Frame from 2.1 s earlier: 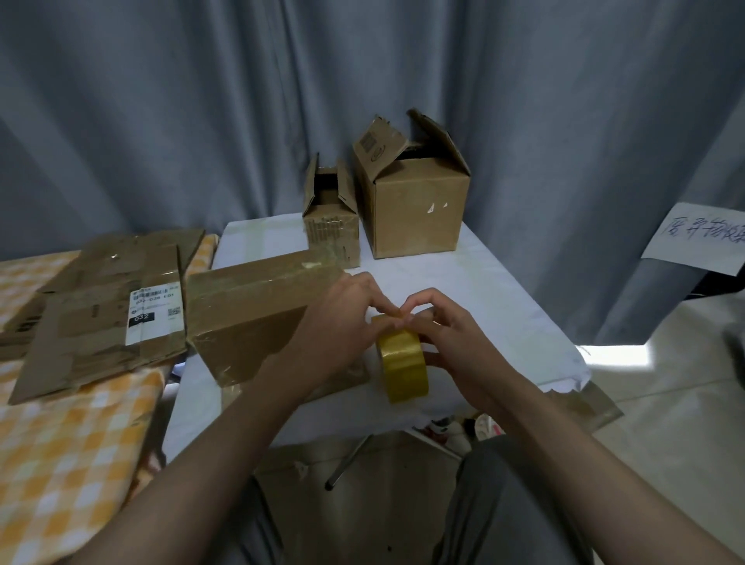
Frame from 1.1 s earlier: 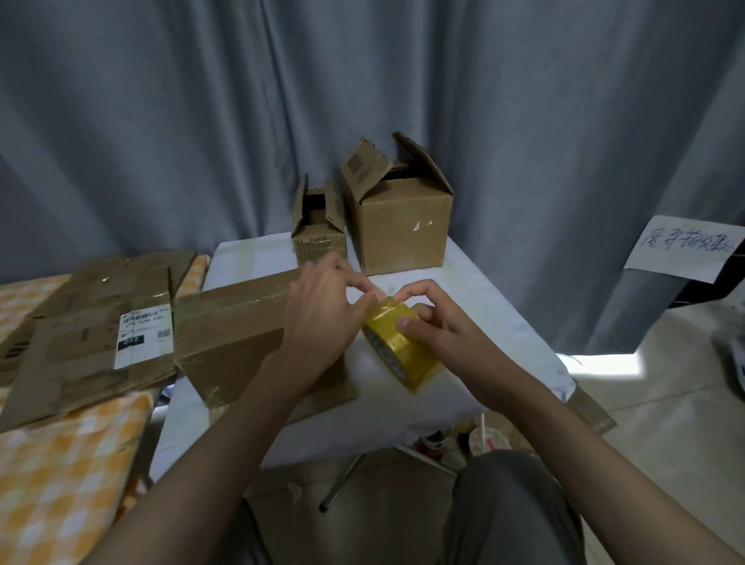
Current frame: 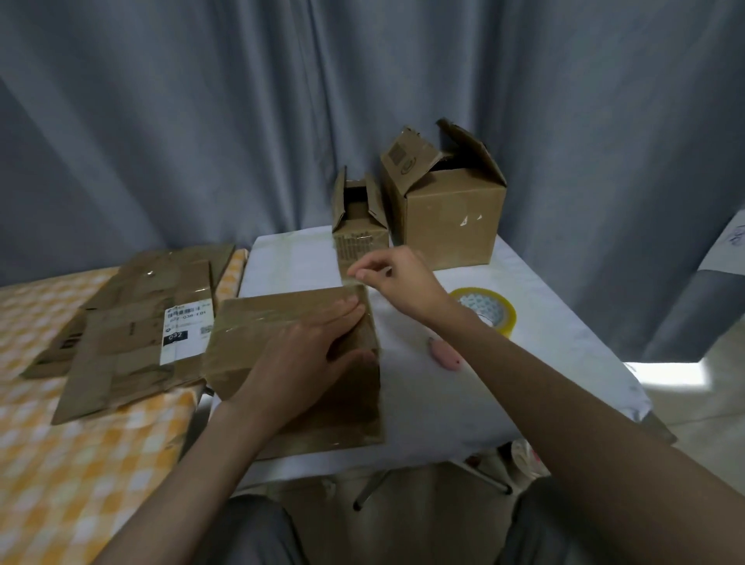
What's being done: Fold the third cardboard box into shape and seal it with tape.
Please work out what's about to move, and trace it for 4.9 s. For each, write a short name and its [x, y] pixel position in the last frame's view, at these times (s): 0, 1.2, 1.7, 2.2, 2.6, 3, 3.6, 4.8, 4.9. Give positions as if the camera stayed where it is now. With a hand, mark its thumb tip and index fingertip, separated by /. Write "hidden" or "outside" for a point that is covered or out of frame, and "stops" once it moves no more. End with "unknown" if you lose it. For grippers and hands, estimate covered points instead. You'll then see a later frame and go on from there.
narrow cardboard box with small white sticker: [297, 355] [294, 356] [293, 352] [293, 352] [298, 355] [298, 358] [298, 363] [314, 342] [315, 344]
left hand: [369, 350]/[362, 297] [390, 354]/[363, 315] [379, 349]/[366, 321] [376, 349]/[372, 340] [373, 359]/[375, 345] [378, 363]/[366, 311] [358, 293]/[363, 292] [310, 319]/[305, 290] [311, 344]/[307, 298]
right hand: [358, 271]/[350, 271] [359, 283]/[360, 286] [360, 284]/[360, 290] [366, 297]/[356, 288] [367, 292]/[366, 291] [393, 341]/[364, 299] [371, 320]/[366, 323] [373, 279]/[375, 283] [365, 272]/[372, 265]

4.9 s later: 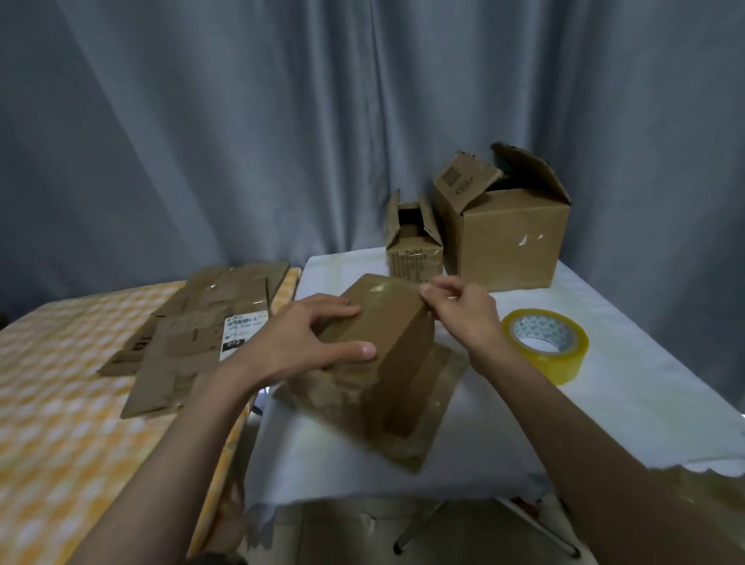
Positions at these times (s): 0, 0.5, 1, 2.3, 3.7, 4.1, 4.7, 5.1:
yellow tape roll: [544, 346] [536, 347] [468, 320] [498, 377] [487, 376] [445, 392] [453, 391] [454, 394]
narrow cardboard box with small white sticker: [370, 355] [384, 349] [379, 350] [378, 351] [368, 342] [355, 341] stops
small pink cutter: [508, 376] [508, 376] [508, 376] [508, 376] [508, 376] [508, 376] [508, 376] [483, 323]
left hand: [372, 350]/[364, 307] [415, 344]/[371, 296] [407, 303]/[405, 271] [367, 292]/[361, 309] [423, 355]/[419, 322] [406, 338]/[386, 346] [420, 352]/[384, 341] [438, 355]/[387, 342]
right hand: [423, 284]/[429, 279] [503, 361]/[524, 350] [469, 331]/[469, 323] [470, 311]/[483, 344] [416, 330]/[465, 342] [409, 328]/[419, 352] [494, 344]/[491, 351] [470, 322]/[467, 316]

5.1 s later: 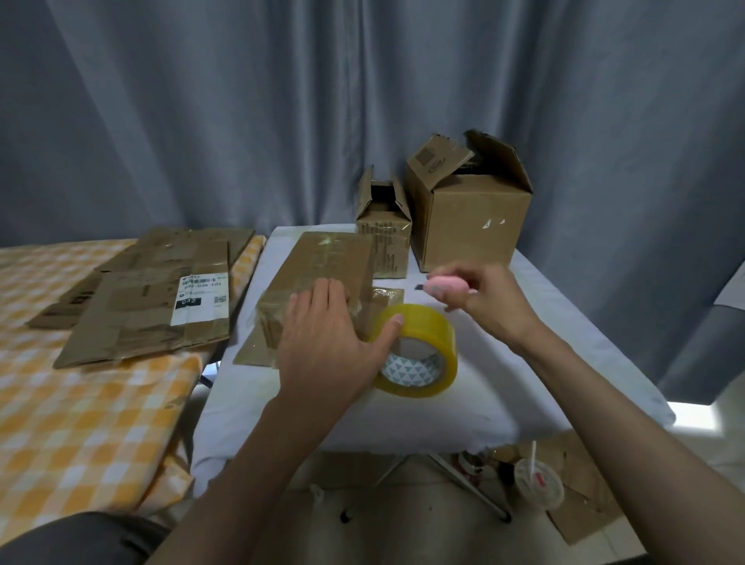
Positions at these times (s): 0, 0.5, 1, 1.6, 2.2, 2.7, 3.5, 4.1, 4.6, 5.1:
yellow tape roll: [412, 350] [413, 351] [406, 350] [407, 353] [428, 356] [434, 341] [473, 311] [442, 290] [446, 279] [446, 279]
narrow cardboard box with small white sticker: [321, 291] [321, 293] [319, 294] [322, 292] [325, 294] [314, 289] [323, 293] [333, 294] [355, 290] [339, 293]
small pink cutter: [445, 287] [382, 302] [425, 329] [452, 346] stops
left hand: [400, 312]/[351, 302] [399, 313]/[352, 302] [399, 317]/[350, 303] [371, 286]/[342, 292] [383, 300]/[350, 278] [407, 284]/[410, 286] [425, 264]/[420, 256] [344, 285]/[343, 262] [382, 277]/[377, 256] [303, 288]/[290, 280]
right hand: [432, 289]/[430, 283] [387, 300]/[374, 303] [449, 342]/[430, 327] [372, 308]/[376, 309] [421, 305]/[415, 304] [418, 304]/[423, 266] [448, 284]/[455, 279] [446, 300]/[436, 282] [385, 268]/[383, 269] [383, 281]/[396, 277]

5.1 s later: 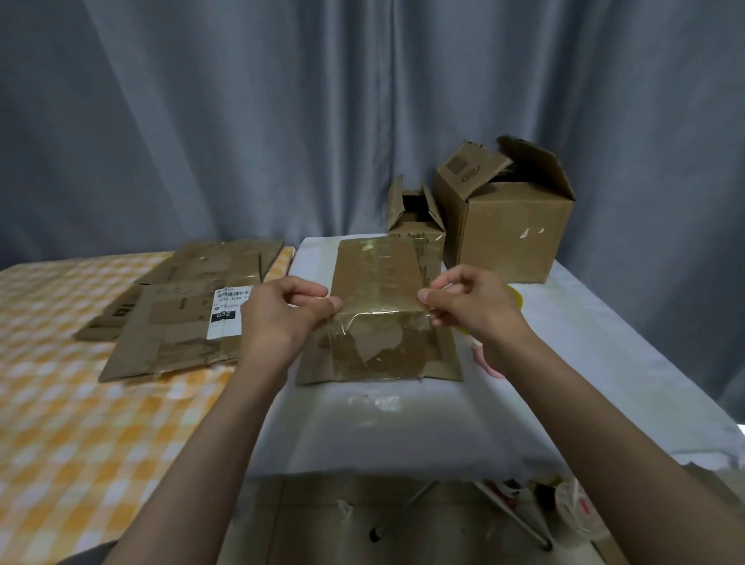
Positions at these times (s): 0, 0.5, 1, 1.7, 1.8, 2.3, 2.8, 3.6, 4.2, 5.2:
narrow cardboard box with small white sticker: [376, 310] [376, 310] [379, 311] [387, 306] [385, 306] [380, 308] [381, 307] [382, 329] [350, 338] [354, 319]
left hand: [339, 304]/[326, 295] [347, 314]/[328, 306] [348, 315]/[339, 315] [396, 322]/[389, 283] [389, 317]/[390, 286] [355, 332]/[353, 293] [410, 325]/[397, 275] [371, 248]/[373, 252] [324, 250]/[314, 241] [319, 314]/[255, 288]
right hand: [421, 296]/[434, 292] [414, 311]/[430, 302] [415, 319]/[422, 317] [426, 325]/[421, 307] [426, 324]/[420, 308] [423, 326]/[427, 315] [417, 301]/[422, 306] [398, 312]/[428, 293] [402, 312]/[425, 323] [432, 281]/[429, 268]

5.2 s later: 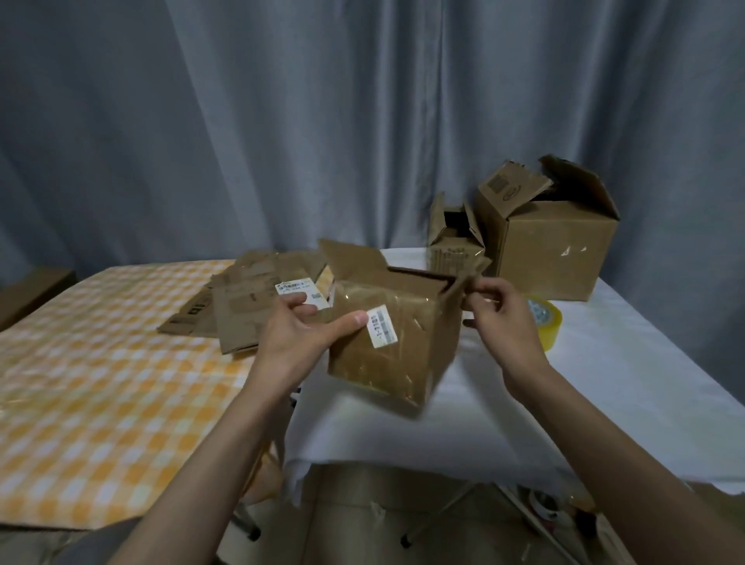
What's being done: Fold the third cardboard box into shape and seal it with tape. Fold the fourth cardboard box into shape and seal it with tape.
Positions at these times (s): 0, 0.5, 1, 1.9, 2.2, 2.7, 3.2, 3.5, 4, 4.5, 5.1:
narrow cardboard box with small white sticker: [396, 326] [412, 355] [399, 324] [385, 254] [380, 252] [390, 251] stops
cardboard box marked 4 with shipping label: [262, 305] [262, 305] [262, 305] [262, 305] [262, 305] [224, 288] [258, 301] [348, 349] [391, 359] [341, 328] [426, 326]
left hand: [369, 318]/[313, 294] [421, 370]/[385, 280] [400, 352]/[374, 300] [387, 260]/[376, 238] [383, 251]/[362, 213] [298, 336]/[283, 313] [339, 319]/[328, 318] [414, 313]/[382, 346] [411, 317]/[393, 343] [334, 291]/[324, 297] [373, 294]/[375, 285]
right hand: [471, 295]/[468, 282] [434, 298]/[430, 286] [411, 340]/[413, 294] [395, 260]/[405, 239] [380, 253]/[400, 211] [322, 307]/[328, 311] [367, 327]/[362, 322] [435, 347]/[424, 342] [411, 321]/[415, 346] [396, 307]/[389, 306] [500, 300]/[491, 295]

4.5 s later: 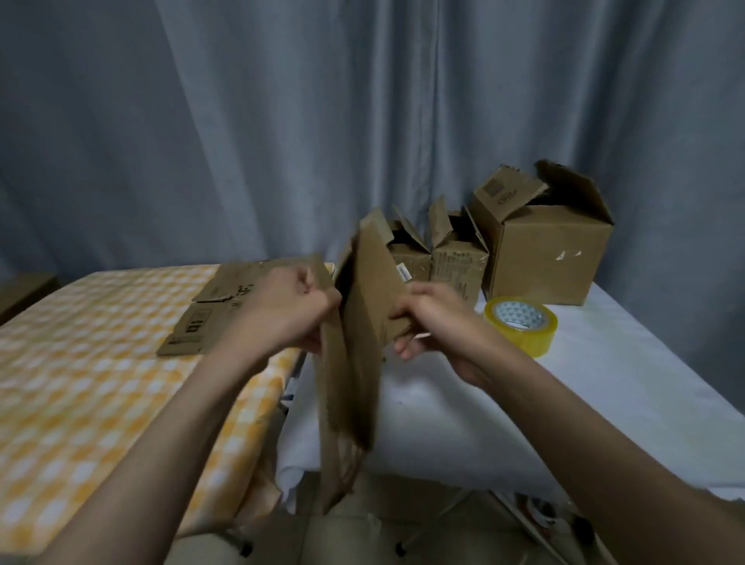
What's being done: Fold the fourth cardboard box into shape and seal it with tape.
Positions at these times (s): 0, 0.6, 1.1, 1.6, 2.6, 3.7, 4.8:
cardboard box marked 4 with shipping label: [355, 344] [430, 336] [403, 342] [403, 355] [408, 362] [403, 360] [407, 368]
left hand: [331, 297]/[320, 303] [370, 299]/[372, 290] [349, 297]/[348, 290] [343, 325]/[348, 327] [394, 375]/[378, 313] [408, 377]/[385, 306] [440, 398]/[400, 316]
right hand: [395, 313]/[388, 312] [500, 305]/[492, 300] [468, 325]/[464, 327] [468, 353]/[457, 354] [441, 344]/[451, 307] [454, 299]/[459, 281] [422, 344]/[417, 313]

